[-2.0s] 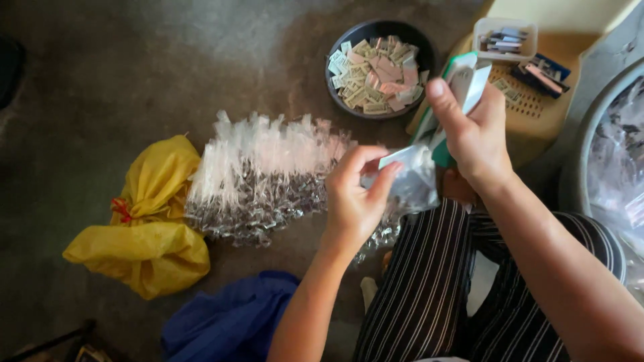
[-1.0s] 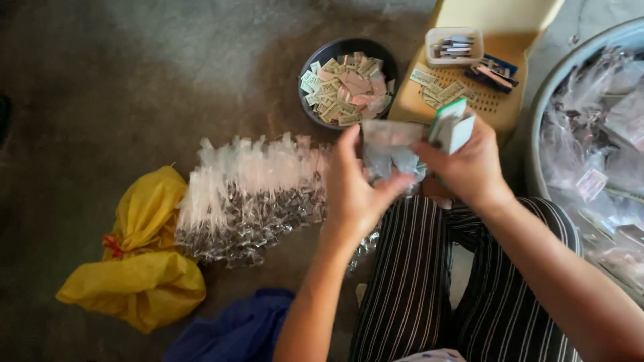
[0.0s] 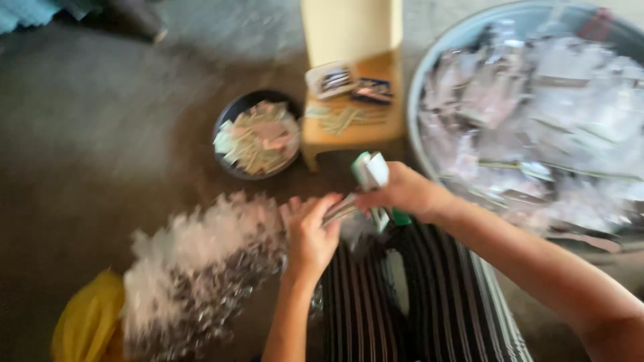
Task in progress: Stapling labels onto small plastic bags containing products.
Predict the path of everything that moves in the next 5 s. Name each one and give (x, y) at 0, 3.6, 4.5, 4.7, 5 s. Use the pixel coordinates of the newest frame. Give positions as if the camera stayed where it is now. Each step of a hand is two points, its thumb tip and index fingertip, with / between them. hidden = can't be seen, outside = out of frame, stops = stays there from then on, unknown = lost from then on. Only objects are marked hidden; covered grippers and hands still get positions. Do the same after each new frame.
green and white stapler: (373, 181) (401, 123) (358, 119) stops
labelled bunch of small plastic bags: hidden (365, 140) (309, 165) stops
left hand: (339, 219)/(338, 200) (290, 199)/(284, 194) (305, 156)/(289, 144) (312, 160)/(290, 132) (321, 176)/(304, 150)
right hand: (361, 204)/(361, 200) (385, 136)/(387, 126) (334, 149)/(340, 127) stops

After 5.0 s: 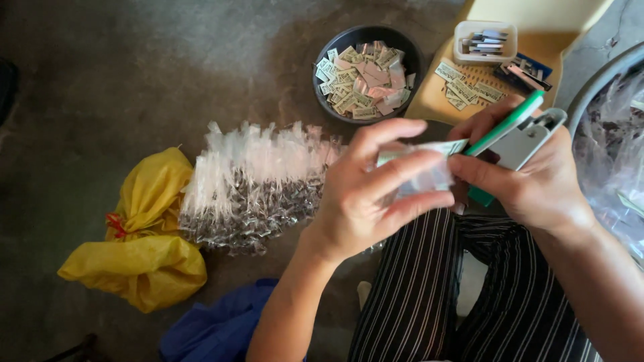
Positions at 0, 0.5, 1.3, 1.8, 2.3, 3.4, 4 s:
green and white stapler: (511, 139) (516, 122) (521, 120) (528, 136) (532, 148) (515, 164) (494, 144)
labelled bunch of small plastic bags: (421, 169) (410, 176) (416, 153) (448, 158) (472, 163) (435, 189) (434, 165)
small clear plastic bag: hidden hidden hidden (346, 210) (338, 159) (426, 161) (400, 131)
left hand: (433, 191)/(434, 158) (414, 159)/(399, 149) (422, 150)/(419, 130) (351, 188)/(339, 186) (341, 168)/(336, 168) (414, 167)/(402, 155) (397, 128)/(396, 117)
right hand: (453, 164)/(472, 142) (461, 129)/(489, 109) (500, 115)/(495, 107) unknown

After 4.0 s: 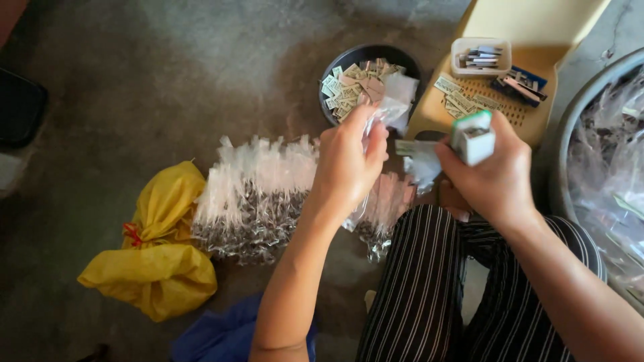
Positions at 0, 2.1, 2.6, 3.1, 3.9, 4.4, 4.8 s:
green and white stapler: (473, 138) (495, 116) (521, 151) (539, 176) (514, 145) (521, 160) (480, 106)
labelled bunch of small plastic bags: (421, 161) (415, 147) (448, 163) (471, 174) (414, 171) (425, 201) (430, 195)
small clear plastic bag: hidden hidden (353, 222) (351, 185) (434, 171) hidden hidden
left hand: (382, 126)/(381, 117) (413, 136)/(411, 119) (361, 196)/(353, 196) (354, 179)/(348, 180) (419, 172)/(387, 122) (430, 196)/(432, 177) (432, 172)/(420, 153)
right hand: (442, 146)/(463, 136) (464, 124)/(474, 104) unknown

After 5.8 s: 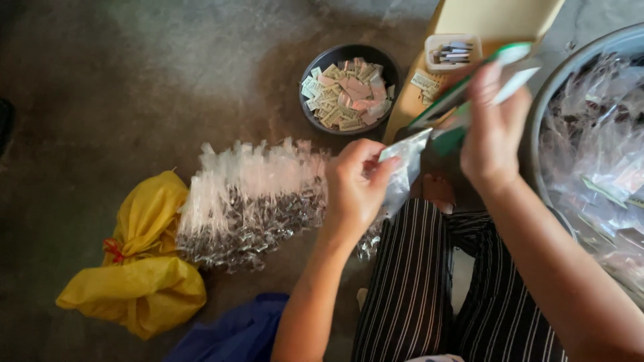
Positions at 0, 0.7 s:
green and white stapler: (475, 96) (461, 132)
left hand: (395, 157)/(387, 155) (391, 153)/(373, 147)
right hand: (489, 74)/(465, 81) (435, 142)/(440, 132)

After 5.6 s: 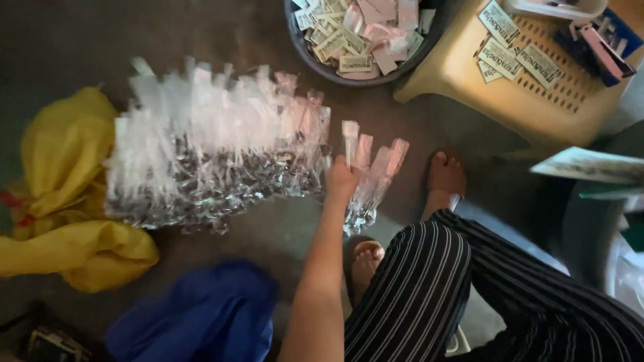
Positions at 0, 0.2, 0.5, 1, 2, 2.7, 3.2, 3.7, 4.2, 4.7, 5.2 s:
green and white stapler: hidden (626, 179) (603, 149) outside outside outside outside outside outside hidden hidden
labelled bunch of small plastic bags: hidden (560, 145) (497, 156) (606, 253) (562, 292) (503, 223) (538, 212) (556, 206) (541, 227) outside outside
small clear plastic bag: hidden hidden hidden hidden hidden hidden (354, 197) (362, 159) outside hidden hidden
left hand: (353, 166)/(347, 164) (363, 139)/(356, 133) (434, 140)/(423, 131) unknown

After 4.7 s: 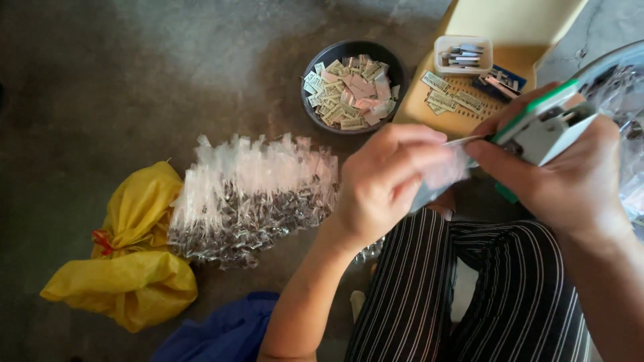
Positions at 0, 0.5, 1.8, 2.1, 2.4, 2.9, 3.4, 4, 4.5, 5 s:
green and white stapler: (538, 126) (556, 113) hidden (533, 159) (487, 133) (558, 166) (562, 177) (559, 142) (517, 128) (505, 118)
labelled bunch of small plastic bags: (441, 169) (418, 165) hidden (469, 159) (425, 158) (441, 190) (456, 218) (446, 205) (435, 204) (432, 192)
small clear plastic bag: hidden hidden (360, 221) (358, 194) (374, 129) (457, 158) hidden hidden hidden hidden
left hand: (433, 160)/(436, 149) (410, 150)/(395, 140) (357, 227)/(353, 220) (356, 185)/(350, 187) (379, 128)/(371, 124) (461, 180)/(418, 92) (459, 195)/(463, 182) (450, 182)/(438, 161) (424, 177)/(414, 174) (423, 175)/(417, 172)
right hand: (474, 148)/(500, 126) (502, 91)/(540, 88) unknown

